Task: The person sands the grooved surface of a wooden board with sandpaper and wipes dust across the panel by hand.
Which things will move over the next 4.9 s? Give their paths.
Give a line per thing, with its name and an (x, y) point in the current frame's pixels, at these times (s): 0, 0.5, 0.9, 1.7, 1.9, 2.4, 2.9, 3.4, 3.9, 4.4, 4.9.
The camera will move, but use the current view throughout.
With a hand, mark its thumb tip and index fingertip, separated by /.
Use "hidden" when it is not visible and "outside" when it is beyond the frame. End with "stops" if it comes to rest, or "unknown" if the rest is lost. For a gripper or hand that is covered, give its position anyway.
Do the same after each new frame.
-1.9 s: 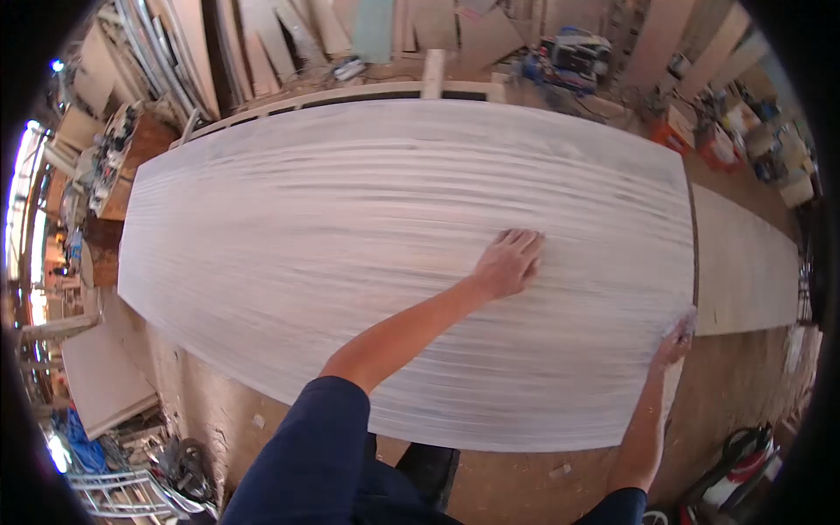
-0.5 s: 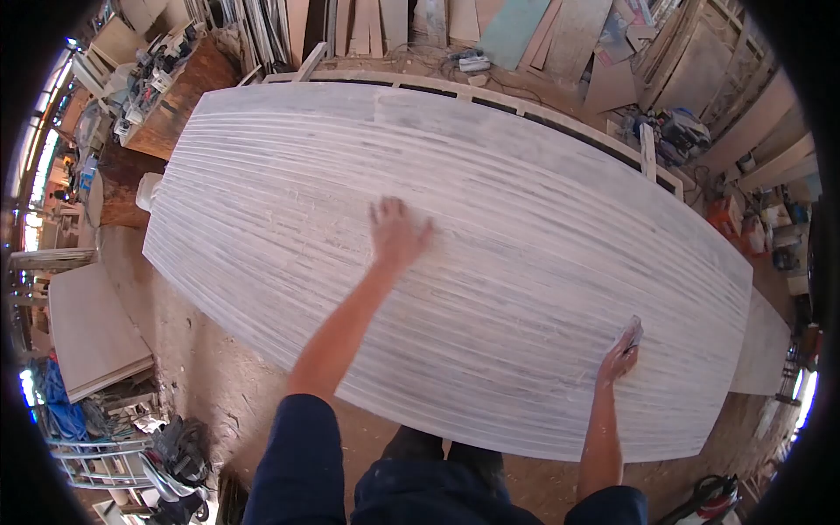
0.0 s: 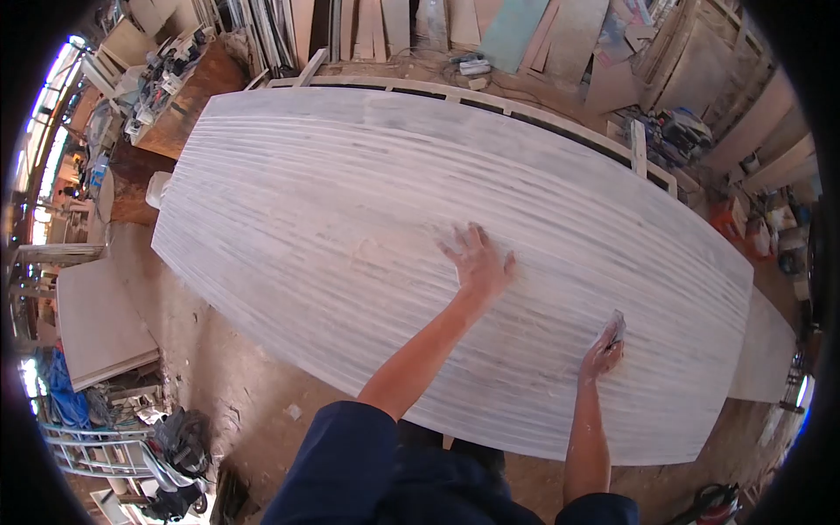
small folded sandpaper: (616, 328) (575, 291) (434, 217) (387, 203) (483, 234) (533, 298) (489, 278) (325, 185) (355, 194) (273, 165) (451, 231)
dusty gray sandpaper pad: hidden hidden hidden (279, 198) (280, 196) (281, 191) (283, 186) (218, 175) (223, 174) (228, 176) (235, 179)
left hand: (508, 253)/(473, 227) (377, 199)/(350, 187) (283, 181)/(269, 176) (277, 189)/(276, 175) (315, 203)/(318, 184) (461, 248)/(466, 227) (289, 182)/(294, 172) (219, 167)/(222, 159) (221, 167)/(224, 159) (226, 169)/(227, 158) (380, 229)/(389, 205)
right hand: (612, 324)/(618, 319) (567, 286)/(573, 273) (437, 227)/(423, 209) (378, 206)/(379, 203) (478, 242)/(469, 227) (530, 291)/(532, 283) (485, 271)/(486, 265) (325, 199)/(315, 180) (351, 205)/(340, 186) (280, 180)/(276, 172) (454, 242)/(445, 212)

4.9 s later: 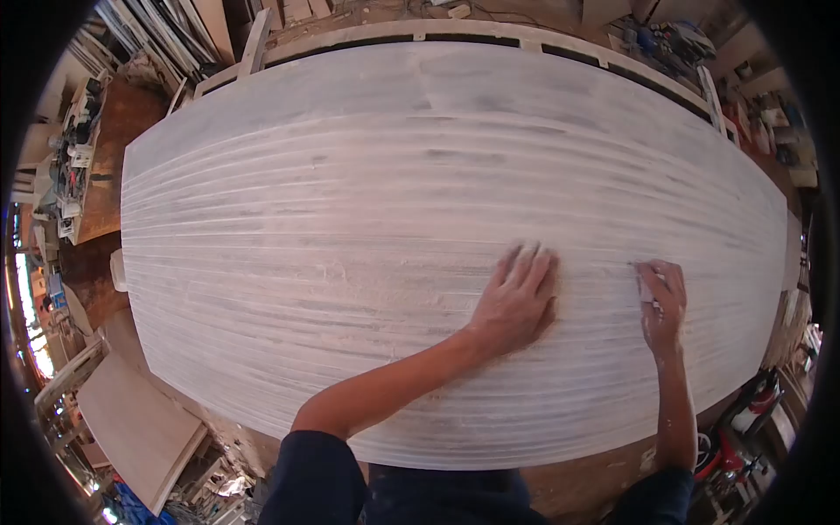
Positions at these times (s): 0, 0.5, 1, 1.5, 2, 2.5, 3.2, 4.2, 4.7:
small folded sandpaper: (644, 286) (384, 240) (429, 250) (624, 260) (581, 279) (235, 243) (149, 233) (118, 230) (117, 233)
dusty gray sandpaper pad: (213, 271) (229, 276) (206, 265) (178, 265) (157, 264) (140, 264) (127, 251) stops
left hand: (539, 301)/(546, 261) (228, 260)/(226, 242) (205, 259)/(203, 240) (442, 292)/(444, 254) (358, 277)/(358, 246) (140, 254)/(138, 246) (123, 247)/(129, 253) stops
right hand: (642, 295)/(637, 262) (393, 259)/(369, 243) (424, 264)/(403, 246) (613, 264)/(604, 248) (567, 271)/(568, 266) (232, 242)/(234, 238) (152, 229)/(146, 228) (120, 234)/(118, 230) (120, 234)/(120, 232)

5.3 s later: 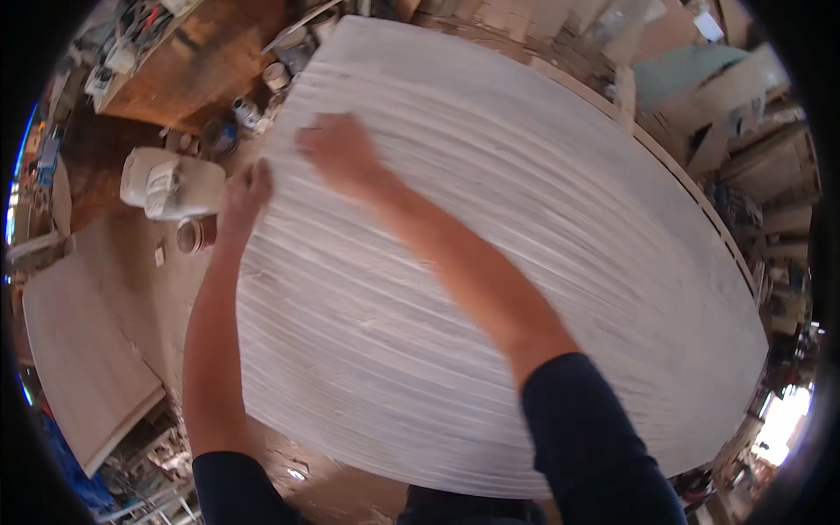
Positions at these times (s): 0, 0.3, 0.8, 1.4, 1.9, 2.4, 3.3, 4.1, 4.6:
small folded sandpaper: (306, 142) (608, 285) (506, 226) (603, 272) (651, 305) (705, 351) (711, 350) (680, 329) (737, 377)
left hand: (263, 160)/(262, 176) (266, 160)/(264, 169) (523, 292)/(488, 261) (587, 313)/(568, 286) unknown
right hand: (328, 154)/(327, 152) (582, 274)/(579, 265) (514, 237)/(510, 230) (611, 280)/(603, 277) (648, 315)/(648, 309) (692, 344)/(694, 340) (709, 354)/(711, 351) (680, 331)/(680, 328) (732, 374)/(736, 372)

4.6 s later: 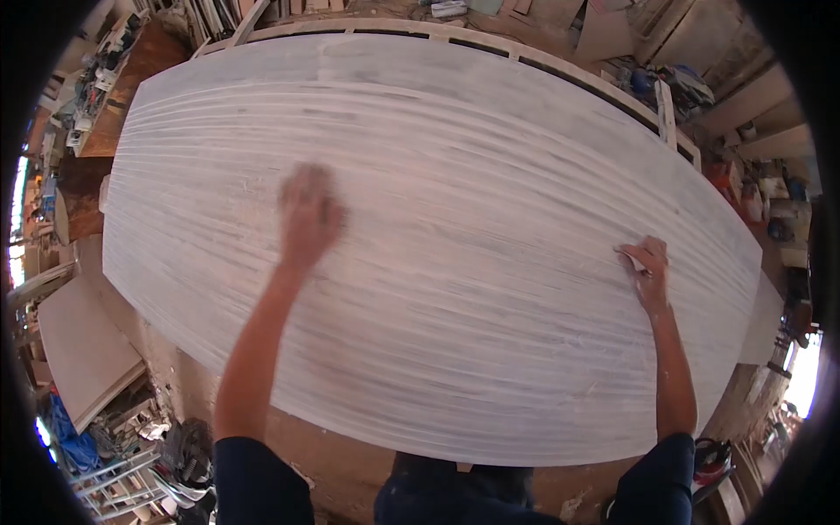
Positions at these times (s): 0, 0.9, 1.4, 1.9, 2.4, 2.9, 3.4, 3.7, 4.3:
small folded sandpaper: (633, 261) (593, 242) (580, 234) (403, 182) (394, 175) (695, 296) (713, 311) (668, 286) (610, 256)
dusty gray sandpaper pad: hidden (351, 195) (338, 195) (336, 197) (337, 196) (394, 217) (455, 241) (495, 257) (403, 217)
left hand: (336, 204)/(324, 172) (356, 184)/(350, 167) (337, 182)/(330, 165) (333, 185)/(329, 167) (330, 184)/(328, 167) (516, 242)/(512, 218) (664, 298)/(666, 283) (501, 233)/(502, 210) (403, 202)/(401, 178)
right hand: (617, 256)/(620, 248) (593, 247)/(584, 233) (566, 237)/(552, 222) (411, 185)/(404, 181) (396, 183)/(399, 179) (686, 295)/(685, 284) (712, 316)/(712, 303) (666, 297)/(663, 287) (600, 268)/(591, 252)

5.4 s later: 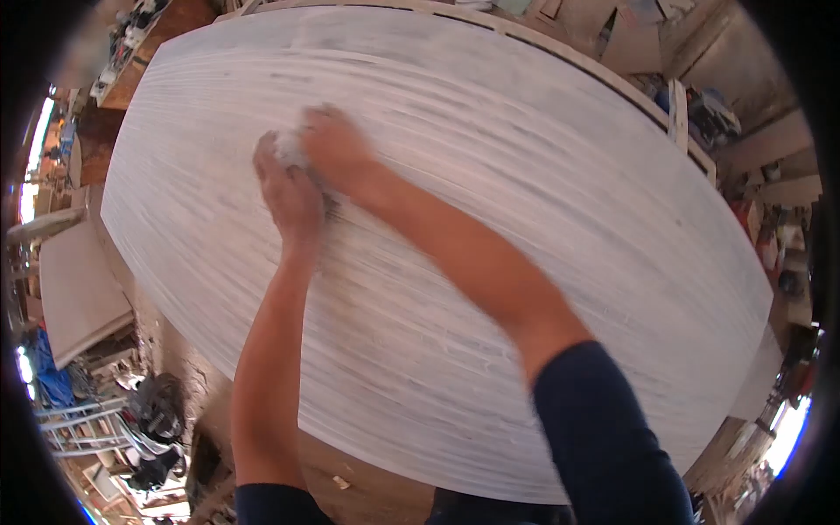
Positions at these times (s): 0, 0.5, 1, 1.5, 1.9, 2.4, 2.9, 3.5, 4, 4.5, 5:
small folded sandpaper: (310, 135) (660, 281) (725, 362) (723, 351) (590, 246) (583, 247) (706, 327) (737, 364) (741, 366) (719, 342) (713, 332)
dusty gray sandpaper pad: (290, 150) (334, 184) (437, 230) (548, 285) (534, 265) (533, 267) (526, 264) (655, 335) (683, 349) stops
left hand: (293, 159)/(277, 132) (329, 163)/(325, 135) (692, 353)/(698, 329) (559, 267)/(563, 245) (538, 253)/(541, 227) (534, 255)/(541, 231) (527, 253)/(531, 226) (652, 328)/(669, 308) (686, 339)/(694, 321) stops
right hand: (318, 147)/(312, 137) (649, 294)/(647, 273) (720, 365)/(729, 350) (718, 352)/(721, 342) (600, 252)/(597, 250) (593, 256)/(590, 257) (694, 328)/(694, 321) (724, 358)/(726, 352) (734, 368)/(737, 363) (718, 346)/(717, 346) (713, 333)/(709, 333)

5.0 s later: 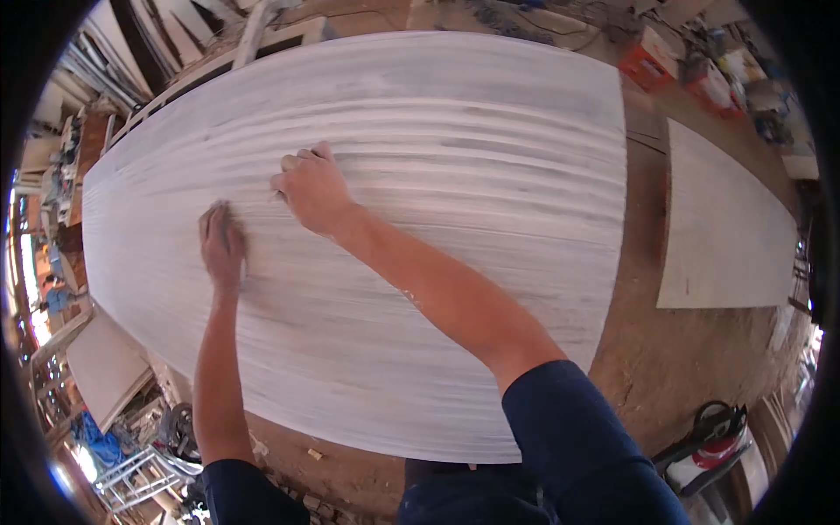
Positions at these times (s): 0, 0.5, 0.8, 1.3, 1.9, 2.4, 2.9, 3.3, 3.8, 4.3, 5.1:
small folded sandpaper: (280, 194) (413, 204) (607, 237) (595, 229) (643, 259) (332, 201) (665, 261) (644, 304) (569, 230) (587, 237) (581, 229)
dusty gray sandpaper pad: (230, 234) (235, 233) (246, 239) (432, 260) (325, 250) (258, 245) (277, 240) (289, 241) (306, 243) (306, 239) (335, 204)
left hand: (230, 223)/(225, 204) (231, 225)/(225, 204) (245, 229)/(240, 206) (436, 247)/(438, 215) (494, 258)/(506, 225) (254, 231)/(248, 204) (283, 231)/(275, 205) (536, 263)/(525, 220) (306, 227)/(305, 203) (304, 227)/(301, 204) (346, 197)/(323, 171)
right hand: (299, 192)/(297, 195) (437, 211)/(424, 209) (584, 236)/(572, 225) (585, 233)/(578, 222) (638, 256)/(638, 242) (349, 207)/(340, 206) (653, 260)/(655, 246) (635, 292)/(636, 286) (562, 255)/(550, 226) (582, 248)/(571, 220) (587, 237)/(582, 224)

